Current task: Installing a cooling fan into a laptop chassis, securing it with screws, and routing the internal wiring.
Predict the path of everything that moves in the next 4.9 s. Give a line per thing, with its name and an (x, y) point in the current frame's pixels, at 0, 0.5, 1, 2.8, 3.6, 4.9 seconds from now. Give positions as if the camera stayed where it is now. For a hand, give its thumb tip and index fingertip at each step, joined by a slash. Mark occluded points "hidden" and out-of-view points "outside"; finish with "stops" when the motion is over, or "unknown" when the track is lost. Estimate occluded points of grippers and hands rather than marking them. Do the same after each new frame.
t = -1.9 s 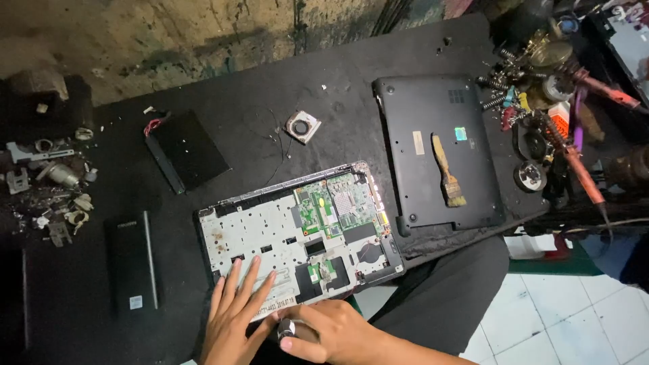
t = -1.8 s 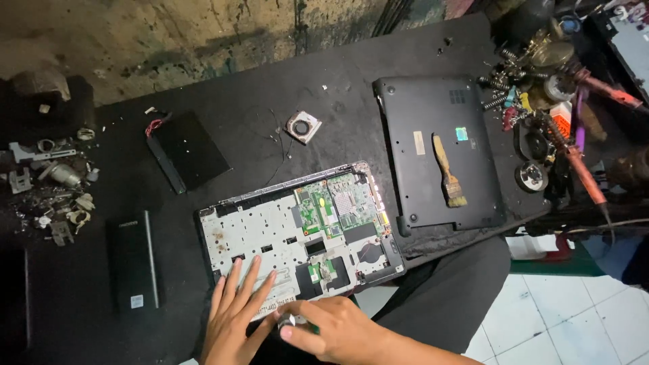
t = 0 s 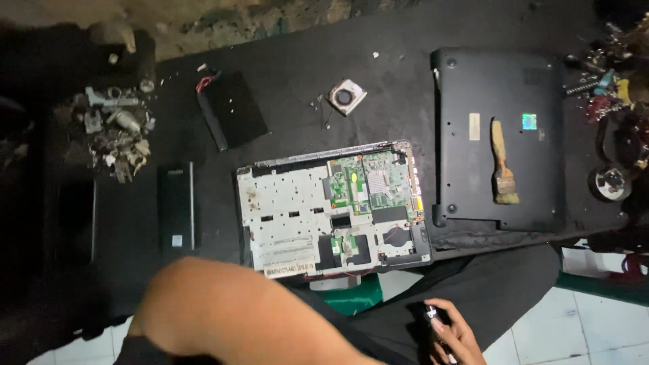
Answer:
small silver cooling fan: (347, 96) (347, 96) (347, 96) (350, 98) (359, 109) (460, 320)
black and white screwdriver: (436, 322) (436, 323) hidden (465, 341) (463, 340) (493, 324)

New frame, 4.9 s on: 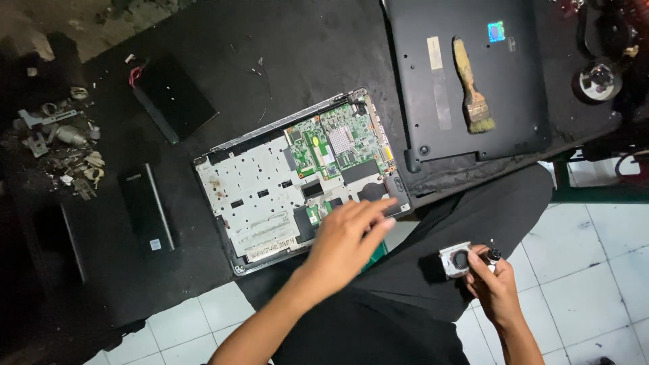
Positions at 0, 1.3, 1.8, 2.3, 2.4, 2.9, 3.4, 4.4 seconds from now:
small silver cooling fan: (457, 260) (365, 193) stops
black and white screwdriver: (491, 258) (397, 189) (399, 186) (398, 184) (398, 183) (426, 182) (407, 172) (404, 173)
left hand: (390, 224)/(395, 200) (415, 279)/(413, 249) (415, 283)/(410, 253) (414, 283)/(410, 251) (413, 283)/(410, 251) (378, 229)/(381, 203) (380, 203)/(375, 176) (384, 206)/(374, 169)
right hand: (471, 256)/(468, 258) (375, 193)/(377, 183) (385, 195)/(387, 179) (389, 190)/(402, 186) (386, 190)/(401, 182) (405, 172)/(404, 168) (388, 170)/(390, 165) (389, 170)/(382, 162)

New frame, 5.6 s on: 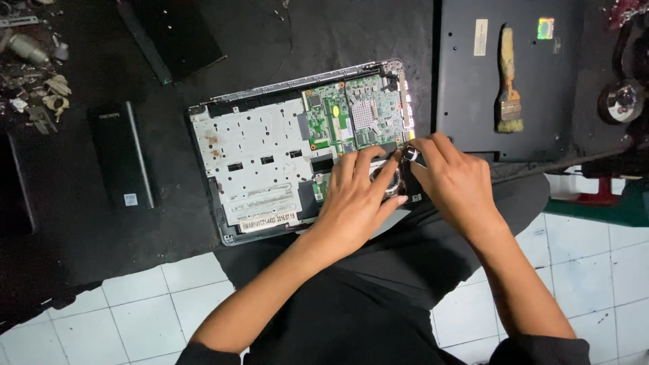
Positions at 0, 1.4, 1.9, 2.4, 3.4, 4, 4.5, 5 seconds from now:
black and white screwdriver: (414, 157) (413, 156) (419, 156) (419, 153) (423, 153) (417, 152) (411, 151) (475, 245)
left hand: (401, 197)/(395, 159) (394, 196)/(391, 165) (392, 198)/(392, 162) (389, 198)/(392, 160) (403, 202)/(392, 160) (405, 202)/(394, 158) (406, 197)/(393, 162) (381, 186)/(381, 160)
right hand: (418, 156)/(417, 146) (418, 159)/(417, 147) (415, 162)/(414, 143) (417, 162)/(417, 145) (412, 158)/(414, 143) (418, 158)/(418, 146) (415, 161)/(414, 147) (458, 241)/(446, 245)

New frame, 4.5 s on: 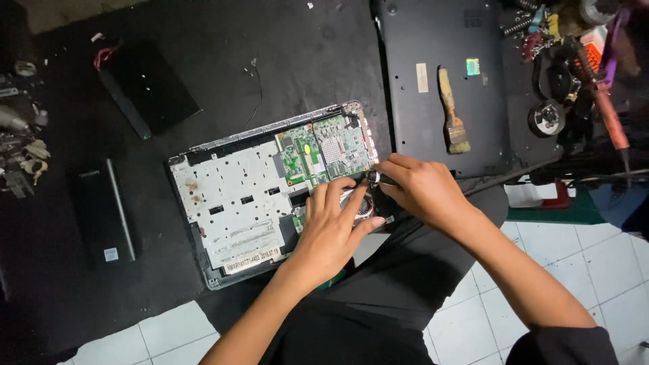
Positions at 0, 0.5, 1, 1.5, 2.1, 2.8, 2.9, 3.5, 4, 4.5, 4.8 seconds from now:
black and white screwdriver: (379, 177) (451, 258) (445, 270) (445, 271) (452, 253) (449, 262) (443, 266) (473, 305) (458, 306) (435, 298) (449, 258)
tiny silver screw: (143, 88) (143, 88) (143, 88) (143, 88) (143, 88) (234, 165) (250, 179) (365, 275) (361, 271) (357, 253) (367, 247)
left hand: (379, 220)/(364, 189) (356, 212)/(353, 188) (355, 211)/(352, 189) (356, 210)/(353, 186) (158, 118)/(156, 112) (148, 89)/(146, 92) (155, 93)/(153, 94) (356, 264)/(366, 269) (355, 268)/(366, 267) (355, 255)/(365, 253) (350, 248)/(362, 235)
right hand: (385, 187)/(382, 174) (435, 257)/(426, 262) (433, 265)/(421, 269) (434, 264)/(423, 267) (439, 251)/(430, 252) (443, 253)/(422, 255) (436, 259)/(425, 250) (452, 297)/(507, 294) (432, 301)/(515, 317) (406, 302)/(495, 331) (432, 249)/(506, 264)

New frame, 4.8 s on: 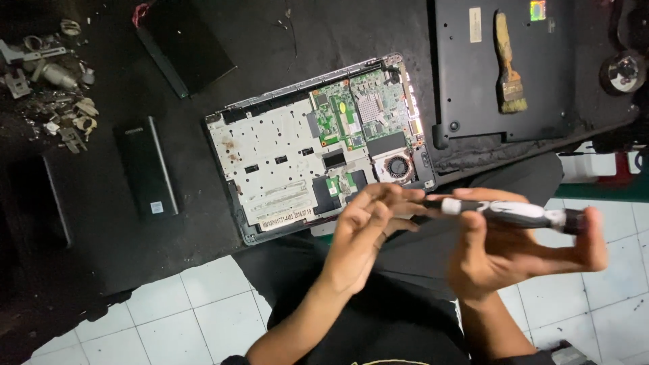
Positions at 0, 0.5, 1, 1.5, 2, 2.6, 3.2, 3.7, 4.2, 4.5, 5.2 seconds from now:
black and white screwdriver: (502, 212) (467, 182) (448, 183) (439, 176) (439, 179) (436, 185) (445, 181) (432, 189) (434, 190) (442, 188) (527, 232)
tiny silver screw: (408, 201) (414, 179) (411, 177) hidden hidden hidden hidden hidden hidden hidden hidden
left hand: (387, 205)/(400, 193) (385, 174)/(385, 150) (385, 174)/(383, 150) (384, 175)/(384, 150) (385, 176)/(385, 151) (386, 176)/(384, 150) (384, 175)/(384, 151) (371, 180)/(373, 147) (170, 39)/(161, 32) (176, 33)/(173, 34) (345, 176)/(358, 177)
right hand: (480, 204)/(574, 216) (445, 181)/(509, 175) (425, 183)/(479, 173) (417, 185)/(463, 171) (419, 185)/(463, 173) (412, 184)/(451, 181) (425, 184)/(474, 179) (430, 198)/(451, 190) (424, 200)/(458, 187) (423, 198)/(460, 184) (466, 208)/(596, 246)

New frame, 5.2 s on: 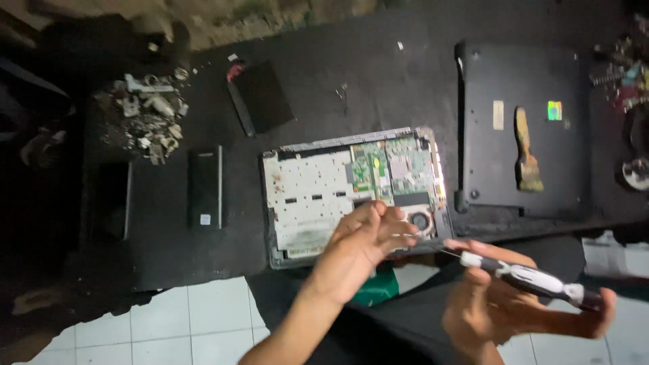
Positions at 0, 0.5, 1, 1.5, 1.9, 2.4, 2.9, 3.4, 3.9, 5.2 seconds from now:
black and white screwdriver: (527, 279) (486, 283) (467, 273) (468, 241) (438, 239) (419, 236) (424, 240) (425, 240) (422, 244) (521, 188)
tiny silver screw: hidden (400, 246) (403, 232) (408, 230) (402, 234) hidden hidden hidden hidden hidden
left hand: (377, 213)/(388, 216) (393, 240)/(406, 250) (398, 233)/(409, 235) (397, 216)/(401, 201) (401, 220)/(404, 204) (399, 219)/(402, 203) (399, 220)/(402, 204) (399, 219)/(403, 203) (399, 219)/(403, 203) (365, 188)/(369, 169)
right hand: (478, 256)/(579, 291) (444, 262)/(543, 305) (429, 258)/(516, 300) (443, 239)/(507, 238) (423, 240)/(465, 227) (403, 246)/(438, 236) (405, 244)/(440, 237) (404, 246)/(443, 240) (402, 243)/(434, 241) (499, 201)/(568, 175)

